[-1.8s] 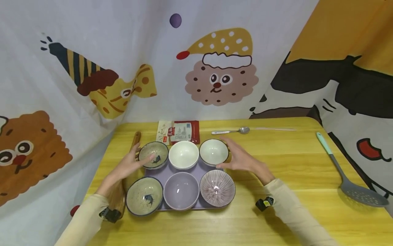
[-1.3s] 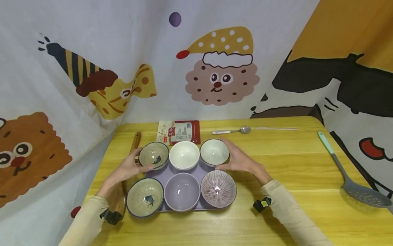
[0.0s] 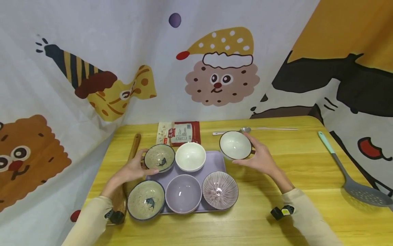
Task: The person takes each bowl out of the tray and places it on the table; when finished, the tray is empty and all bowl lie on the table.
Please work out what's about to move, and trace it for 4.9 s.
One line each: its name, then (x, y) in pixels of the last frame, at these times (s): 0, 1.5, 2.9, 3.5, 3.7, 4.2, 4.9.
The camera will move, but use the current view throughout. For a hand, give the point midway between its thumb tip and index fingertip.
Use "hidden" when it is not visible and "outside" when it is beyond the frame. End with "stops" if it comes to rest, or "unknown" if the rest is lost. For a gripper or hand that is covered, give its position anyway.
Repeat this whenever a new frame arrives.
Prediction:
white bowl with dark rim: (236, 146) (296, 143) (308, 138) stops
plain white bowl: (190, 157) (201, 157) stops
beige bowl with blue fish: (160, 159) (170, 159) stops
right hand: (240, 147) (302, 144) (316, 139) (315, 132) (306, 130) (282, 136) (245, 159)

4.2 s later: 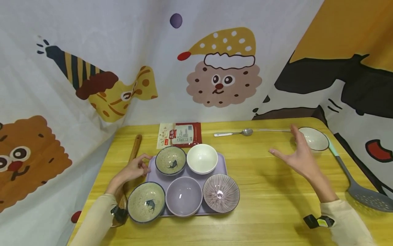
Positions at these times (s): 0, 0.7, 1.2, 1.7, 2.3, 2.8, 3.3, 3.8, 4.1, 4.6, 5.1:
pink striped bowl: (221, 193) (221, 193) (221, 193) (221, 193) (221, 193) (232, 185) (249, 180) (264, 178) (275, 176) (292, 174) (310, 172)
right hand: (284, 138) (247, 162) (229, 184) (224, 195) (224, 195) (234, 186) (251, 181) (265, 179) (277, 177) (296, 174) (316, 173)

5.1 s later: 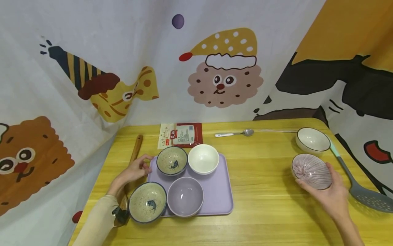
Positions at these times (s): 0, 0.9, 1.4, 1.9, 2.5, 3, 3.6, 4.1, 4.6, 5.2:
pink striped bowl: (311, 172) (333, 170) (336, 171) stops
plain white bowl: (203, 159) (203, 159) (203, 159) (203, 159) (203, 159) (203, 159) (203, 159) (205, 160) (220, 153) (248, 142)
right hand: (317, 173) (341, 172) (342, 161) (305, 143) (247, 143) (219, 153) (207, 159) (209, 160) (225, 154) (253, 143)

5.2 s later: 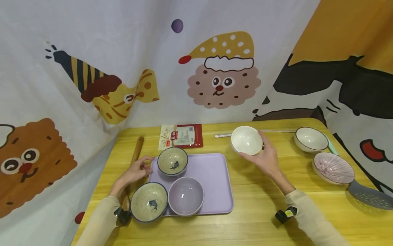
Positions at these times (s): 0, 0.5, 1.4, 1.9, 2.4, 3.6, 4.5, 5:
plain white bowl: (247, 141) (266, 138) (279, 140) stops
right hand: (252, 143) (271, 140) (283, 140) (281, 140) (272, 135) (202, 173) (190, 197) (190, 196)

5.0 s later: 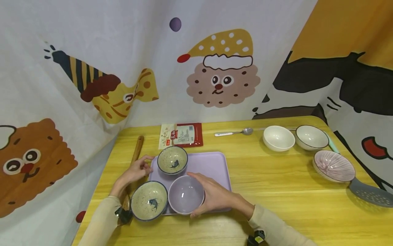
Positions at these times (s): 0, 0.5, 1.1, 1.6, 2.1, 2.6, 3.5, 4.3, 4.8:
purple bowl: (186, 195) (191, 191) (206, 179) (224, 172) (249, 168) (273, 169) (297, 169) stops
right hand: (190, 195) (194, 191) (210, 179) (228, 172) (254, 169) (278, 170) (304, 171) (304, 164) (280, 146)

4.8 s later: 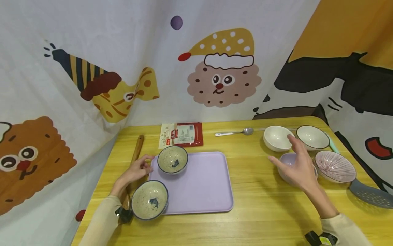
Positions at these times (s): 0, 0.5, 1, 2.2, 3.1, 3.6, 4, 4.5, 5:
beige bowl with blue fish: (173, 160) (173, 160) (173, 160) (171, 160) (179, 156) (196, 146) (215, 141) (232, 139) (244, 140)
right hand: (281, 146) (248, 138) (215, 141) (174, 159) (183, 156) (198, 147) (217, 141) (236, 140) (249, 141)

